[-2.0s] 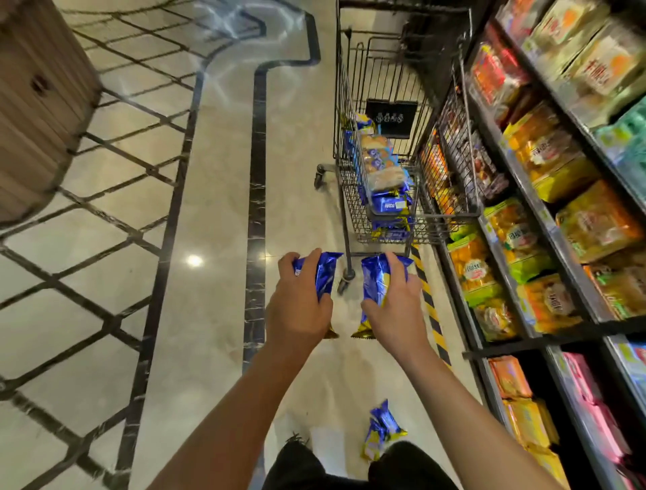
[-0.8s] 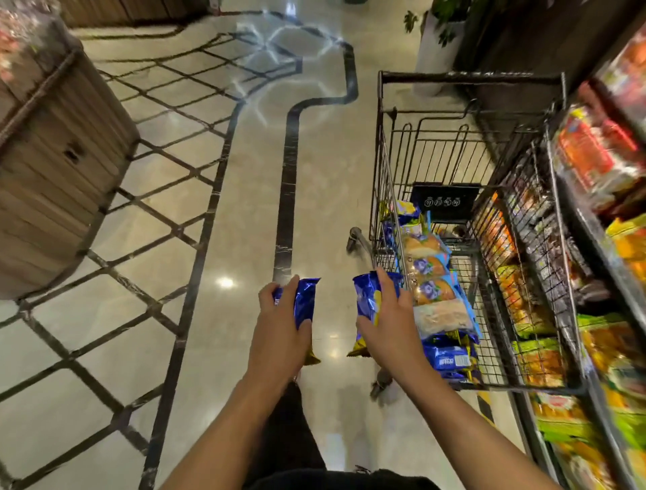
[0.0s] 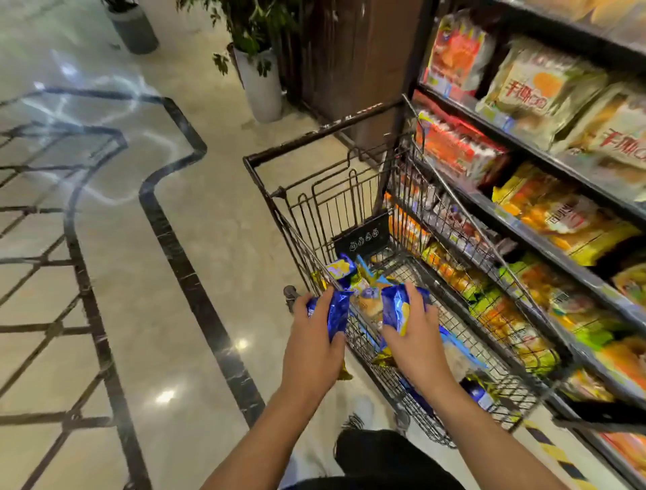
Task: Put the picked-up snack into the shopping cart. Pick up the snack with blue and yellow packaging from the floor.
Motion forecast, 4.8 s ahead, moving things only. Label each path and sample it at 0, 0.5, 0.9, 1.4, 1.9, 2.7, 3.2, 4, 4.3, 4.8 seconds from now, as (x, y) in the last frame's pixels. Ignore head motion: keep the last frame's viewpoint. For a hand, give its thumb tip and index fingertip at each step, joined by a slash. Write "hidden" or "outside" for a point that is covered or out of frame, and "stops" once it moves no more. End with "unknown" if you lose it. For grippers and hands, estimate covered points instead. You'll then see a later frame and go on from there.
blue and yellow snack pack: (335, 321) (364, 236) (371, 230) (366, 267) (367, 271) (373, 287) (380, 304) hidden hidden hidden
blue and yellow snack pack: (397, 316) (408, 272) (403, 255) (393, 291) (392, 298) (388, 313) (388, 313) hidden hidden hidden
left hand: (340, 332)/(330, 286) (363, 250)/(362, 215) (366, 246)/(373, 220) (363, 285)/(372, 263) (362, 288)/(373, 259) (429, 286)/(454, 268) (500, 454)/(561, 429) outside outside outside
right hand: (385, 324)/(408, 279) (395, 280)/(423, 249) (391, 261)/(423, 244) (380, 288)/(413, 289) (379, 295)/(412, 297) (446, 349)/(469, 361) outside outside outside unknown

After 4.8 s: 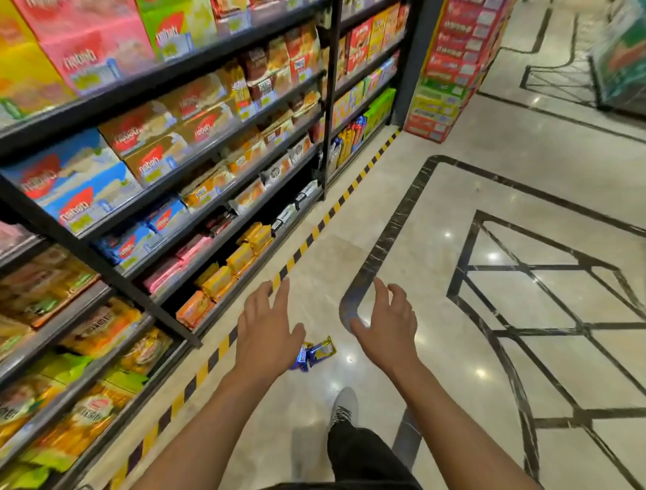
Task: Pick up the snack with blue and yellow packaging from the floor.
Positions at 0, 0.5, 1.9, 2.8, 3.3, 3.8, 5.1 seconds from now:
blue and yellow snack pack: (302, 358) (302, 358) (301, 354) (300, 349) (291, 292) (242, 235) outside
blue and yellow snack pack: (321, 352) (321, 352) (319, 350) (319, 348) (317, 291) (273, 218) (156, 486)
left hand: (298, 319)/(281, 275) (305, 265)/(288, 232) (302, 347)/(295, 338) (302, 341)/(302, 333) (292, 279)/(290, 270) (239, 214)/(234, 207) outside
right hand: (353, 316)/(379, 278) (340, 262)/(357, 235) (319, 341)/(336, 345) (315, 346)/(329, 333) (313, 291)/(326, 270) (266, 217)/(278, 189) outside/(86, 468)

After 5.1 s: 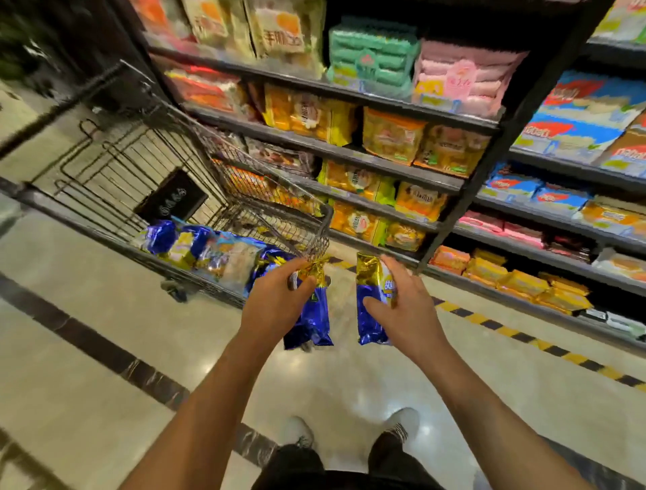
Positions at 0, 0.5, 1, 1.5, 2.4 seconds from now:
blue and yellow snack pack: (310, 303) (177, 330) (129, 288) (135, 239) (156, 223)
blue and yellow snack pack: (374, 299) (256, 304) (195, 264) (178, 229) (195, 236)
left hand: (312, 275)/(305, 259) (170, 299)/(172, 279) (122, 259)/(121, 249) (128, 215)/(129, 209) (170, 203)/(176, 201)
right hand: (368, 296)/(384, 251) (244, 300)/(261, 255) (185, 267)/(194, 234) (172, 228)/(180, 200) (189, 231)/(214, 219)

